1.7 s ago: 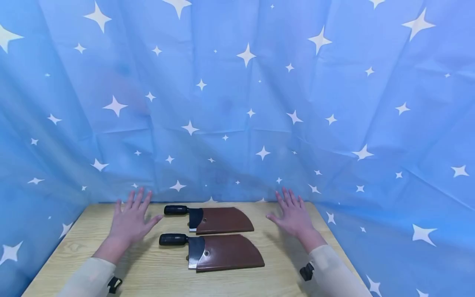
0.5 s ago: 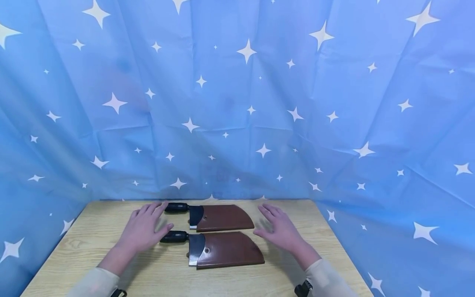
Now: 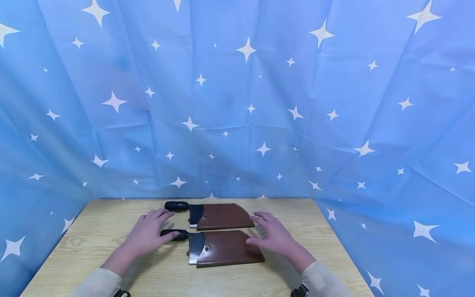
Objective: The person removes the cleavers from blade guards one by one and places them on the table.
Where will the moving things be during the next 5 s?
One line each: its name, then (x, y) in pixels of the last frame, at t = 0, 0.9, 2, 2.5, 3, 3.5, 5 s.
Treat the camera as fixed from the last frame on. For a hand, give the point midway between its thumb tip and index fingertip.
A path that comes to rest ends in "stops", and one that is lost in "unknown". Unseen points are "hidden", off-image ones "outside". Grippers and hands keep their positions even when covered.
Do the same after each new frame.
left hand: (182, 222) (187, 233) (189, 237) (191, 235) (192, 235) (193, 232) (192, 225)
right hand: (255, 228) (236, 243) (228, 249) (227, 248) (227, 248) (228, 245) (228, 239)

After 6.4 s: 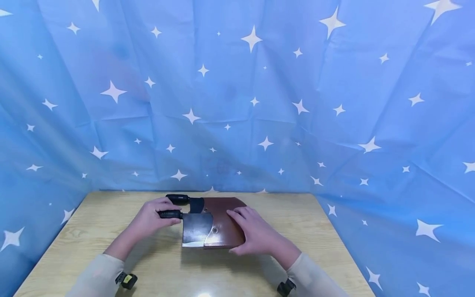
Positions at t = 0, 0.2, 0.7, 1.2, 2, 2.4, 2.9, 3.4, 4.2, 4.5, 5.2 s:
black-handled steel cleaver: (196, 228) (196, 226) (197, 228) (194, 230) (191, 231) (189, 231) (189, 230) (186, 230) (184, 231) stops
brown leather blade guard: (234, 231) (234, 230) (235, 231) (236, 233) (239, 234) (240, 234) (242, 233) (244, 232) stops
left hand: (186, 215) (187, 214) (188, 215) (184, 217) (181, 217) (180, 218) (179, 217) (177, 217) (175, 218) (175, 218) (171, 218)
right hand: (233, 230) (234, 230) (234, 231) (236, 234) (238, 234) (239, 233) (241, 233) stops

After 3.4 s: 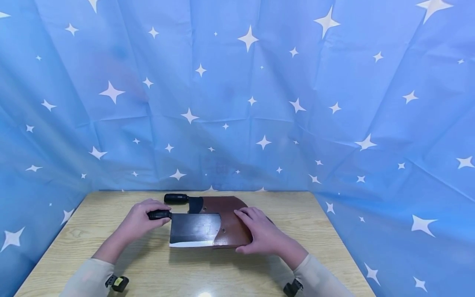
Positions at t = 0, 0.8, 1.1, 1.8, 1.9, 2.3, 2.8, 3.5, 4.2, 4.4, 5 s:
black-handled steel cleaver: (186, 229) (183, 229) (183, 230) (181, 229) (180, 229) (178, 230) (177, 230) (174, 230) (168, 231) (167, 233) (164, 236)
brown leather blade guard: (243, 230) (244, 231) (245, 232) (245, 231) (245, 231) (247, 232) (248, 232) (249, 231) (254, 231) (255, 232) (259, 234)
left hand: (176, 216) (174, 216) (174, 216) (170, 216) (170, 216) (168, 217) (167, 217) (163, 216) (158, 218) (158, 219) (154, 222)
right hand: (241, 230) (242, 231) (243, 232) (243, 231) (243, 232) (245, 232) (246, 231) (248, 231) (254, 231) (256, 232) (261, 234)

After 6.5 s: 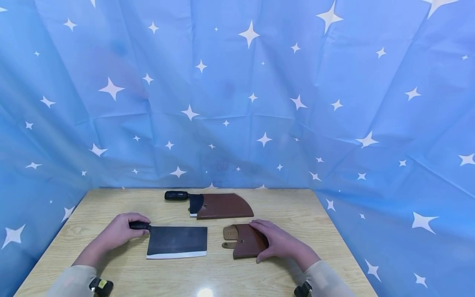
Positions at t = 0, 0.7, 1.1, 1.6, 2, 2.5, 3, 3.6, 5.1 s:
left hand: (155, 228) (156, 228) (156, 227) (160, 216) (174, 205) (185, 198) (192, 195) (194, 195) (195, 192)
right hand: (259, 242) (258, 241) (257, 238) (255, 226) (247, 217) (237, 210) (227, 207) (219, 206) (216, 203)

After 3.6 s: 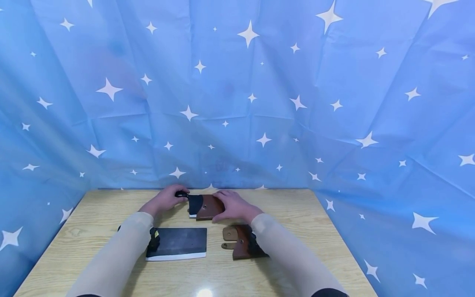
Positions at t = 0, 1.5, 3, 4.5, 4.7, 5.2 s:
brown leather blade guard: (219, 207) (220, 204) (223, 200) (226, 199) (227, 200) (231, 201)
left hand: (194, 196) (195, 193) (194, 188) (191, 185) stops
right hand: (218, 207) (216, 204) (219, 201) (224, 199) stops

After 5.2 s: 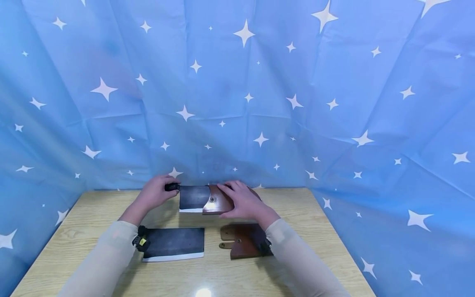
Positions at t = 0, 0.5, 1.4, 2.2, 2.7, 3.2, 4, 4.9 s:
black-handled steel cleaver: (191, 197) (190, 198) (188, 198) (187, 198) (185, 199) (183, 199) (181, 198) (179, 199)
brown leather blade guard: (228, 200) (229, 201) hidden hidden (236, 201) (237, 201) (240, 201) (242, 201)
left hand: (185, 188) (185, 188) (181, 188) (180, 188) (179, 189) (177, 189) stops

